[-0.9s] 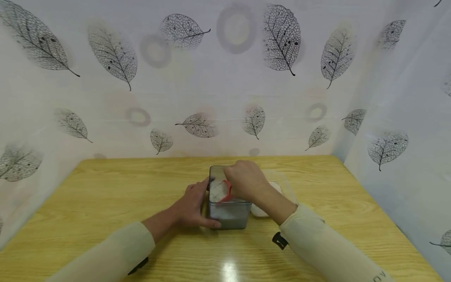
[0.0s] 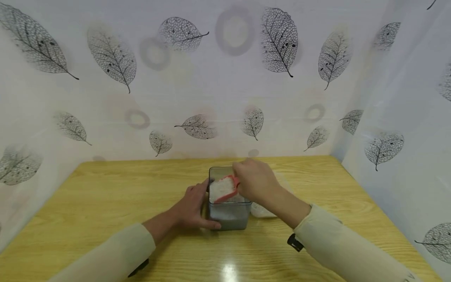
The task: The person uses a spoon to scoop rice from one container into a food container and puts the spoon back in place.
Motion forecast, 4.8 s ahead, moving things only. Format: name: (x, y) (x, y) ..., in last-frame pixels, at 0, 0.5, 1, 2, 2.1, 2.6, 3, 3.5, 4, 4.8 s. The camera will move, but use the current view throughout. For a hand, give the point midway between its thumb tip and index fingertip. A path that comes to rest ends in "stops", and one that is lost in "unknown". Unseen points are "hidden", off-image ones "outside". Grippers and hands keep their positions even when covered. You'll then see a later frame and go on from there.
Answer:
red plastic scoop: (226, 189) (230, 184) (240, 177) (270, 179) (273, 182) (279, 190) (280, 193) (282, 188) (279, 170) (238, 181)
right hand: (241, 180) (249, 179) (261, 174) (290, 178) (293, 182) (300, 190) (300, 189) (298, 172) (297, 161) (259, 164)

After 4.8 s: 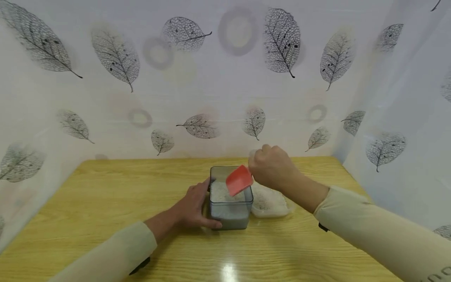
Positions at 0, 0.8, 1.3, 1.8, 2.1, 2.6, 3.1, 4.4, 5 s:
red plastic scoop: (240, 180) (228, 196) (226, 196) (224, 195) (223, 195) (223, 194) (225, 193) (230, 183) (240, 177)
right hand: (261, 164) (234, 186) (229, 191) (229, 192) (229, 189) (231, 189) (232, 186) (252, 178) (263, 174)

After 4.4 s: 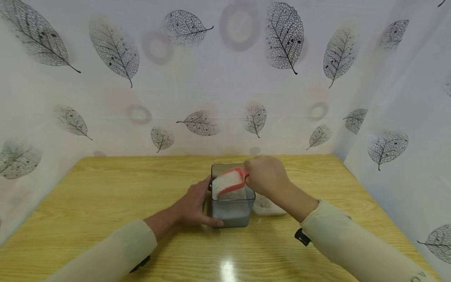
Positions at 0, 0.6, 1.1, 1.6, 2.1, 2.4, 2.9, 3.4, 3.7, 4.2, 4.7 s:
red plastic scoop: (231, 181) (241, 175) (258, 170) (277, 178) (277, 186) (280, 188) (277, 190) (275, 194) stops
right hand: (253, 176) (265, 173) (283, 172) (301, 181) (299, 188) (293, 189) (287, 192) (282, 192) stops

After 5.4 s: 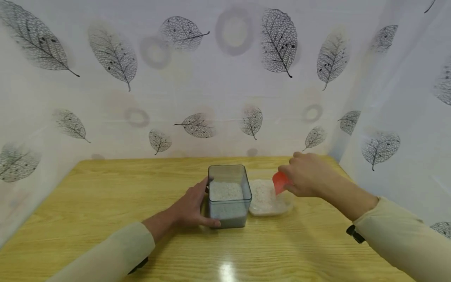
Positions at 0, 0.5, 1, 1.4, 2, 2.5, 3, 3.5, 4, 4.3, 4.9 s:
red plastic scoop: (281, 182) (276, 181) (273, 154) (243, 173) (227, 190) (225, 192) (222, 192) (224, 190) (228, 185) (229, 184) (233, 182)
right hand: (288, 181) (280, 178) (281, 155) (251, 171) (231, 191) (229, 190) (225, 189) (225, 193) (230, 187) (231, 187) (238, 184)

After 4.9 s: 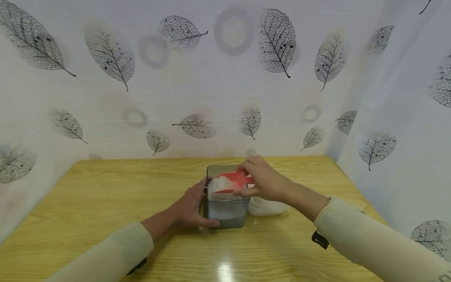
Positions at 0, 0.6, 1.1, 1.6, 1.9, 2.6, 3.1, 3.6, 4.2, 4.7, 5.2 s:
red plastic scoop: (231, 183) (240, 172) (254, 170) (264, 171) (268, 179) (267, 174) (254, 156) (232, 177) (227, 193) stops
right hand: (236, 185) (247, 174) (261, 173) (270, 175) (272, 182) (275, 172) (259, 157) (237, 177) (229, 193) (226, 193) (225, 196)

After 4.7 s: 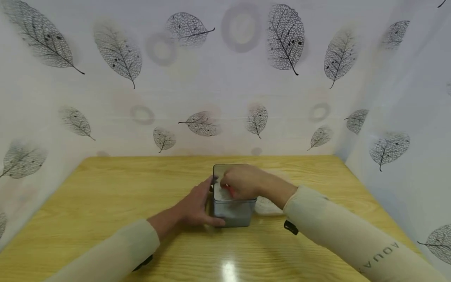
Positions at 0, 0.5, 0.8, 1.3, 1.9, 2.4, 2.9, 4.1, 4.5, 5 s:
red plastic scoop: (230, 191) (231, 190) (231, 187) (231, 187) (234, 183) (237, 178) (248, 170) (284, 180) (281, 174) (277, 154)
right hand: (232, 192) (230, 195) (230, 197) (233, 189) (238, 183) (242, 180) (255, 172) (289, 180) (289, 170) (284, 156)

